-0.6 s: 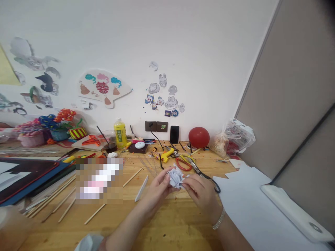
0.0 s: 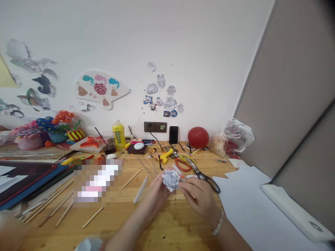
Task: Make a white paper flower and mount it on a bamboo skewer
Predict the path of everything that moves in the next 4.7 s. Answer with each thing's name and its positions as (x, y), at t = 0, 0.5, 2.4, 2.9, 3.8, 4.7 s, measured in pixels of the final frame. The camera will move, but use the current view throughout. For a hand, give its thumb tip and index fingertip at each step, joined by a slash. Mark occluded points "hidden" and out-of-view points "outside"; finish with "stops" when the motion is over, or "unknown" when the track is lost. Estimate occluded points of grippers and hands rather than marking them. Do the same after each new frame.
white paper flower: (171, 180) (163, 186) (166, 191) (164, 190) (165, 192) (168, 175)
left hand: (167, 173)/(173, 170) (160, 177)/(167, 177) (167, 179)/(170, 182) (164, 177)/(168, 180) (165, 178)/(171, 178) (162, 171)/(166, 168)
right hand: (183, 189)/(178, 186) (172, 199)/(165, 193) (177, 199)/(167, 186) (180, 198)/(170, 186) (180, 192)/(171, 182) (178, 185)/(177, 172)

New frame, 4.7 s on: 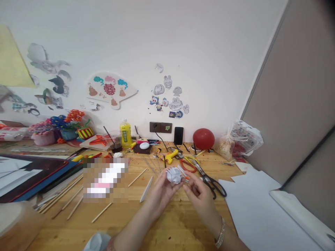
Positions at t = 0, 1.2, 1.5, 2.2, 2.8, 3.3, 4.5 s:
white paper flower: (174, 175) (144, 156) (137, 154) (166, 166) (173, 167) (173, 168) (176, 171)
left hand: (168, 171)/(173, 168) (139, 160)/(144, 155) (134, 159)/(137, 153) (161, 166)/(167, 157) (167, 169)/(169, 161) (170, 172)/(168, 162) (177, 179)/(173, 163)
right hand: (185, 186)/(184, 173) (194, 189)/(189, 175) (182, 192)/(175, 188) (189, 186)/(185, 175) (193, 183)/(189, 177) (193, 181)/(190, 180) (187, 183)/(181, 177)

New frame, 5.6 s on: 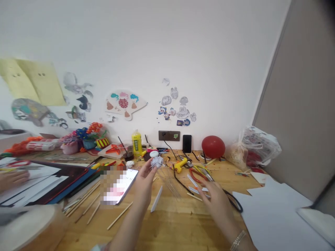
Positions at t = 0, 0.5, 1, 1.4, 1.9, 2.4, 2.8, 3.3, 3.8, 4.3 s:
white paper flower: (157, 162) (167, 153) (181, 148) (184, 149) (189, 155) (189, 155) (189, 153) (156, 139) (157, 174) (156, 181)
left hand: (156, 165)/(152, 158) (167, 158)/(158, 142) (181, 154)/(173, 135) (183, 154)/(182, 145) (188, 160)/(189, 151) (188, 160)/(189, 151) (186, 159)/(187, 149) (156, 143)/(151, 136) (159, 178)/(156, 173) (150, 181)/(155, 169)
right hand: (200, 188)/(197, 179) (195, 190)/(189, 189) (192, 190)/(188, 192) (190, 193)/(186, 196) (187, 197)/(184, 201) (189, 194)/(186, 197) (190, 192)/(187, 199) (194, 187)/(192, 194) (194, 187)/(194, 196) (190, 194)/(191, 204)

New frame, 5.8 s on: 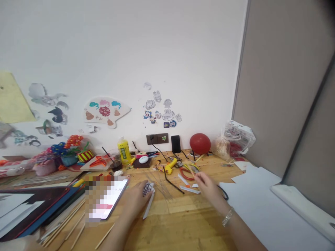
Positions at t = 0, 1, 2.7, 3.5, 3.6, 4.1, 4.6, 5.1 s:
white paper flower: (148, 188) (150, 191) hidden (138, 177) (138, 177) (139, 177) (142, 179) (144, 178)
bamboo skewer: (193, 173) hidden (170, 183) (165, 190) (166, 190) (168, 189) stops

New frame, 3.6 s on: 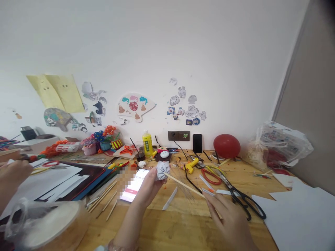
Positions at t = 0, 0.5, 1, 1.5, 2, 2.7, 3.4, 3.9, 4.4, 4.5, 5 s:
white paper flower: (163, 169) (163, 169) (165, 172) (167, 172) (169, 172) (169, 170) (167, 184) stops
bamboo skewer: (189, 188) (191, 188) (193, 187) (194, 188) (194, 191) stops
left hand: (158, 167)/(166, 164) (163, 172)/(164, 161) (167, 175)/(167, 163) (169, 176)/(169, 164) (171, 177)/(171, 165) (170, 176)/(169, 162) (173, 190)/(174, 178) (173, 189)/(172, 180) (170, 189)/(175, 185) (170, 188)/(174, 186) (171, 187)/(173, 188)
right hand: (210, 204)/(202, 195) (210, 200)/(203, 196) (212, 198)/(206, 196) (210, 198)/(207, 201) (208, 200)/(208, 208) (205, 203)/(207, 212) (212, 199)/(208, 201) stops

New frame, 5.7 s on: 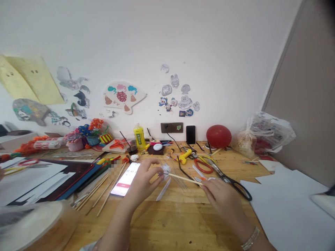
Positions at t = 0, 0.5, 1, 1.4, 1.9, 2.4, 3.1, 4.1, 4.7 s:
white paper flower: (165, 171) (168, 167) (161, 166) (159, 168) (160, 168) (162, 170) (174, 182) (175, 188) (174, 186)
bamboo skewer: (188, 180) (191, 178) (187, 179) (186, 182) (186, 183) (187, 184) (192, 187) stops
left hand: (161, 175)/(163, 174) (165, 174)/(168, 172) (165, 170)/(159, 155) (165, 170)/(162, 159) (167, 171)/(164, 160) (170, 174)/(166, 161) (184, 207)/(179, 161) (185, 209)/(177, 172) (184, 205)/(175, 170)
right hand: (205, 186)/(201, 185) (206, 183)/(203, 183) (200, 186)/(196, 188) (199, 188)/(195, 193) (197, 190)/(199, 200) (196, 190)/(198, 199) (194, 189)/(192, 195) (196, 193)/(195, 199) (196, 190)/(196, 199)

